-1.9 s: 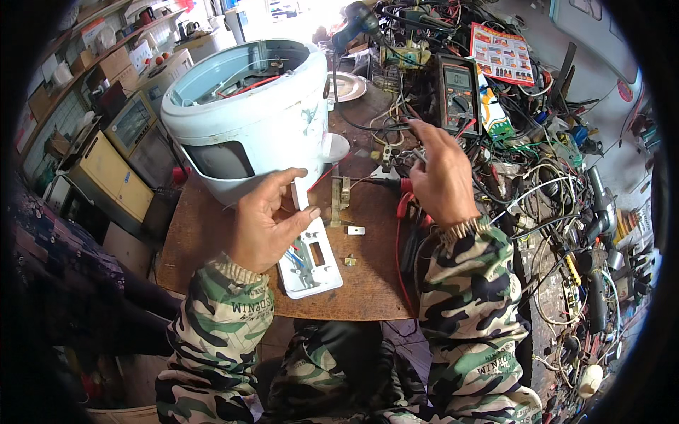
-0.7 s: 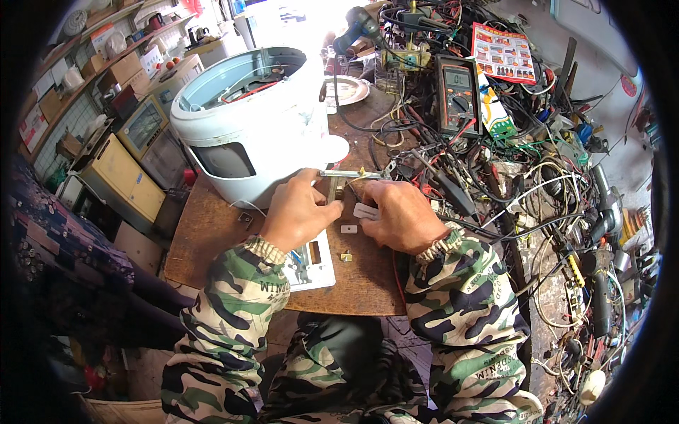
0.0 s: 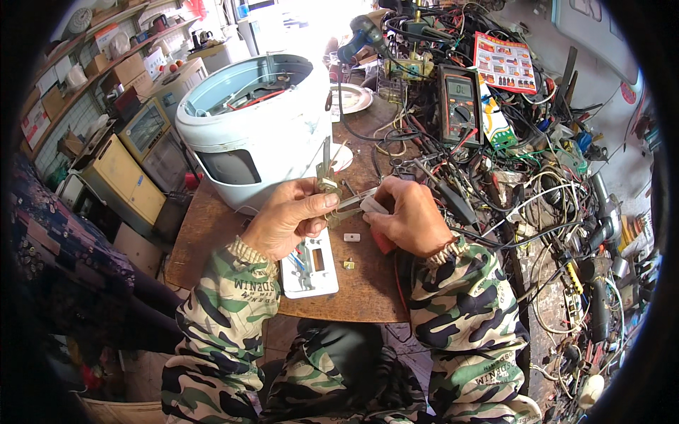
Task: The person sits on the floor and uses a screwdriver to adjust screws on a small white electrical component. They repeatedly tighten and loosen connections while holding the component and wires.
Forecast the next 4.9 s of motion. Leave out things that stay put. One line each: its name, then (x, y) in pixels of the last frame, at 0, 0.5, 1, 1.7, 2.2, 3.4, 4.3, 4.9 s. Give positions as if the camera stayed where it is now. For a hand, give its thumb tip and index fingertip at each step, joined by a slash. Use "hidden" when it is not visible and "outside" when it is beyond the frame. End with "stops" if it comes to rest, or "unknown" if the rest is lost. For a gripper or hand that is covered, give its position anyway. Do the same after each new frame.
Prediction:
metal switch lever assembly: (328, 189) (335, 189) (334, 187) (322, 213) (282, 283) (278, 299) (275, 298) (248, 244)
white plastic button cap: (373, 207) (376, 204) (384, 201) (396, 236) (356, 287) (343, 307) (322, 312) (284, 251)
left hand: (331, 196)/(335, 193) (336, 194)/(341, 197) (340, 197)/(342, 199) (352, 222)/(352, 217) (312, 286)/(323, 275) (311, 306)/(322, 306) (287, 299)/(302, 293) (257, 246)/(272, 245)
right hand: (371, 216)/(378, 202) (370, 214)/(365, 207) (379, 207)/(370, 201) (402, 245)/(399, 214) (367, 307)/(363, 270) (345, 317)/(349, 291) (327, 329)/(337, 289) (343, 291)/(331, 209)

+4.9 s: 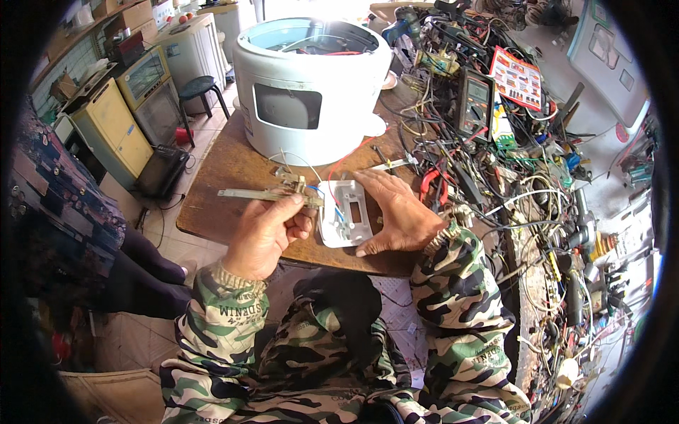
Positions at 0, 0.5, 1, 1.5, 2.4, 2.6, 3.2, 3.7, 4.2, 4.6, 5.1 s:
white plastic control panel with wires: (344, 213) (343, 212) (350, 215) (347, 214) (342, 214) (343, 212) (347, 213) (344, 220) (346, 229) (350, 236) (350, 236)
metal switch lever assembly: (284, 194) (279, 193) (283, 189) (282, 192) (287, 189) (290, 189) (312, 193) (322, 192) (336, 193) (355, 189) (356, 199)
left hand: (293, 197)/(306, 198) (284, 193)/(293, 188) (293, 193)/(303, 185) (295, 195)/(307, 187) (290, 189)/(302, 189) (297, 190)/(305, 186) (329, 197)/(328, 190) (344, 203)/(339, 194) (350, 212)/(346, 205) (351, 214)/(346, 194) (304, 199)/(293, 191)
right hand: (362, 252)/(359, 172) (357, 252)/(361, 176) (361, 203)/(359, 195) (372, 189)/(373, 182) (361, 254)/(360, 175) (359, 249)/(358, 169) (353, 247)/(359, 159) (353, 252)/(356, 165) (352, 251)/(361, 167) (358, 211)/(360, 162) (362, 206)/(355, 185)

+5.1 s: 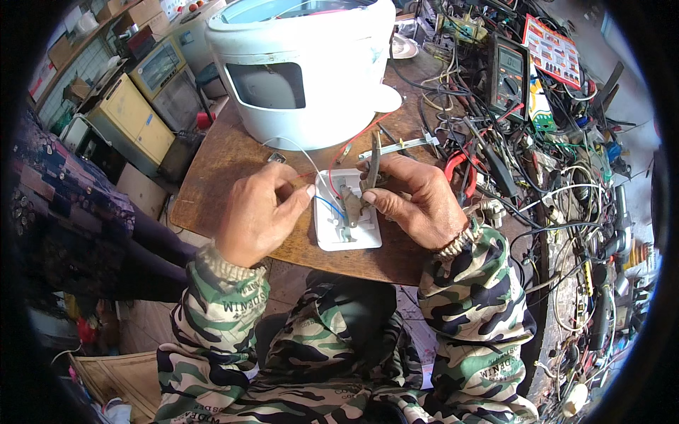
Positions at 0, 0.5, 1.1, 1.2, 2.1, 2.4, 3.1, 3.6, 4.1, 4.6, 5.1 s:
white plastic control panel with wires: (345, 212) (347, 208) (337, 207) (338, 207) (337, 197) (334, 197) (332, 200) (332, 199) (321, 187) (310, 189) (293, 187)
metal switch lever assembly: (363, 189) (372, 185) (365, 185) (365, 185) (377, 180) (377, 188) (376, 190) (377, 193) (343, 164) (327, 162) (279, 184)
left hand: (304, 187)/(294, 178) (332, 221)/(308, 214) (309, 203)/(300, 192) (310, 203)/(303, 191) (313, 208)/(328, 176) (323, 200)/(332, 176) (343, 199)/(337, 159) (342, 200)/(338, 158) (321, 181)/(315, 147) (309, 183)/(301, 148) (279, 192)/(273, 160)
right hand: (369, 197)/(363, 171) (374, 199)/(371, 179) (368, 199)/(366, 174) (369, 199)/(366, 174) (373, 201)/(369, 175) (372, 207)/(367, 175) (374, 210)/(368, 175) (374, 213)/(366, 174) (435, 191)/(434, 184) (425, 202)/(425, 193) (418, 165)/(417, 156)

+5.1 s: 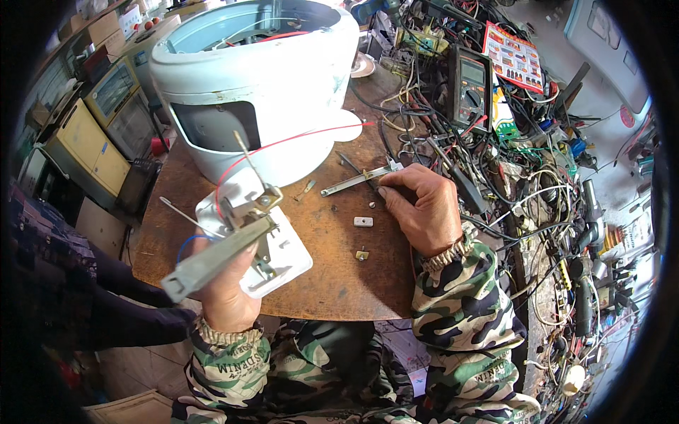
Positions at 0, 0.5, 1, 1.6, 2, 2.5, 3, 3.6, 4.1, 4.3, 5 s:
white plastic control panel with wires: (258, 235) (261, 233) (271, 237) (282, 229) (279, 225) (278, 224) (283, 215) (282, 216) (277, 218) (280, 218) (267, 216)
metal switch lever assembly: (242, 230) (250, 218) (279, 210) (318, 205) (323, 206) (324, 208) (330, 211) (331, 209) (326, 212) (327, 212) (309, 209)
small screw: (371, 205) (371, 205) (352, 215) (327, 228) (309, 237) (311, 233) hidden hidden hidden hidden hidden
left hand: (244, 241)/(233, 203) (246, 235)/(236, 202) (268, 234)/(252, 195) (288, 224)/(272, 189) (296, 222)/(277, 188) (303, 222)/(280, 187) (304, 224)/(281, 184) (298, 221)/(277, 191) (299, 224)/(281, 192) (300, 224)/(280, 192) (289, 224)/(270, 192)
right hand: (385, 193)/(384, 183) (393, 195)/(391, 184) (379, 204)/(380, 197) (357, 240)/(357, 229) (319, 252)/(317, 238) (315, 250)/(314, 237) (325, 249)/(321, 236) (310, 249)/(311, 239) (311, 252)/(311, 239) (309, 253)/(307, 238) (305, 258)/(305, 246)

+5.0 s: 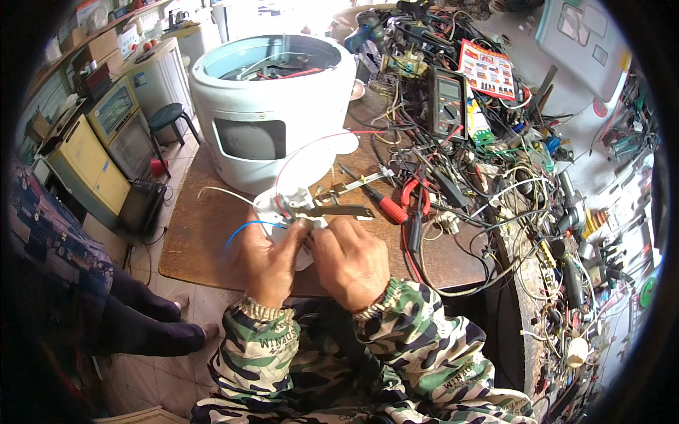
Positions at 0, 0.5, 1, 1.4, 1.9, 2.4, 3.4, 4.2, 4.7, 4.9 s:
white plastic control panel with wires: (284, 216) (293, 226) (294, 229) (293, 227) (297, 226) (280, 228) (283, 228) (259, 226) (261, 224) (255, 227)
metal switch lever assembly: (318, 209) (308, 201) (314, 207) (315, 207) (318, 206) (282, 201) (299, 200) (247, 212) stops
left hand: (303, 221)/(286, 196) (292, 219)/(275, 195) (298, 225)/(281, 200) (299, 222)/(284, 199) (301, 221)/(282, 196) (278, 221)/(260, 196) (286, 221)/(264, 198) (251, 226)/(241, 211) stops
right hand: (318, 248)/(318, 237) (381, 272)/(388, 269) (391, 259)/(400, 260) (390, 256)/(398, 255) (393, 255)/(399, 253) (391, 256)/(399, 256) (376, 244)/(376, 233) (416, 205)/(416, 197) (429, 181)/(427, 176) (403, 171)/(402, 162)

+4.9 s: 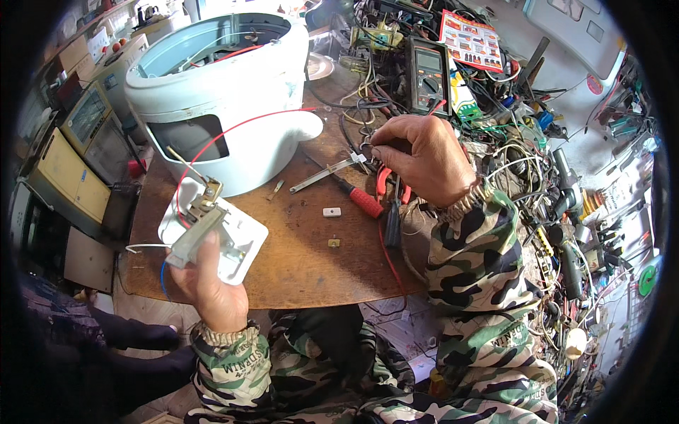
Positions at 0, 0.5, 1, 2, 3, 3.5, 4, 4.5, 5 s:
white plastic control panel with wires: (215, 233) (221, 234) (228, 229) (264, 227) (273, 229) (274, 227) stops
metal switch lever assembly: (202, 220) (202, 228) (220, 217) (304, 214) (306, 214) (320, 212) (323, 215) (328, 209) (322, 201)
left hand: (205, 235)/(195, 219) (205, 238)/(198, 223) (213, 236)/(203, 217) (273, 230)/(252, 199) (289, 226)/(266, 199) (290, 229)/(268, 197) (290, 230)/(273, 203) (294, 230)/(273, 198) (284, 226)/(267, 194)
right hand: (384, 157)/(383, 147) (382, 229)/(389, 221) (361, 135)/(356, 129) (347, 127)/(338, 118) (283, 203)/(275, 199) (281, 201)/(277, 193) (287, 201)/(284, 193) (286, 154)/(283, 144) (361, 202)/(383, 197)

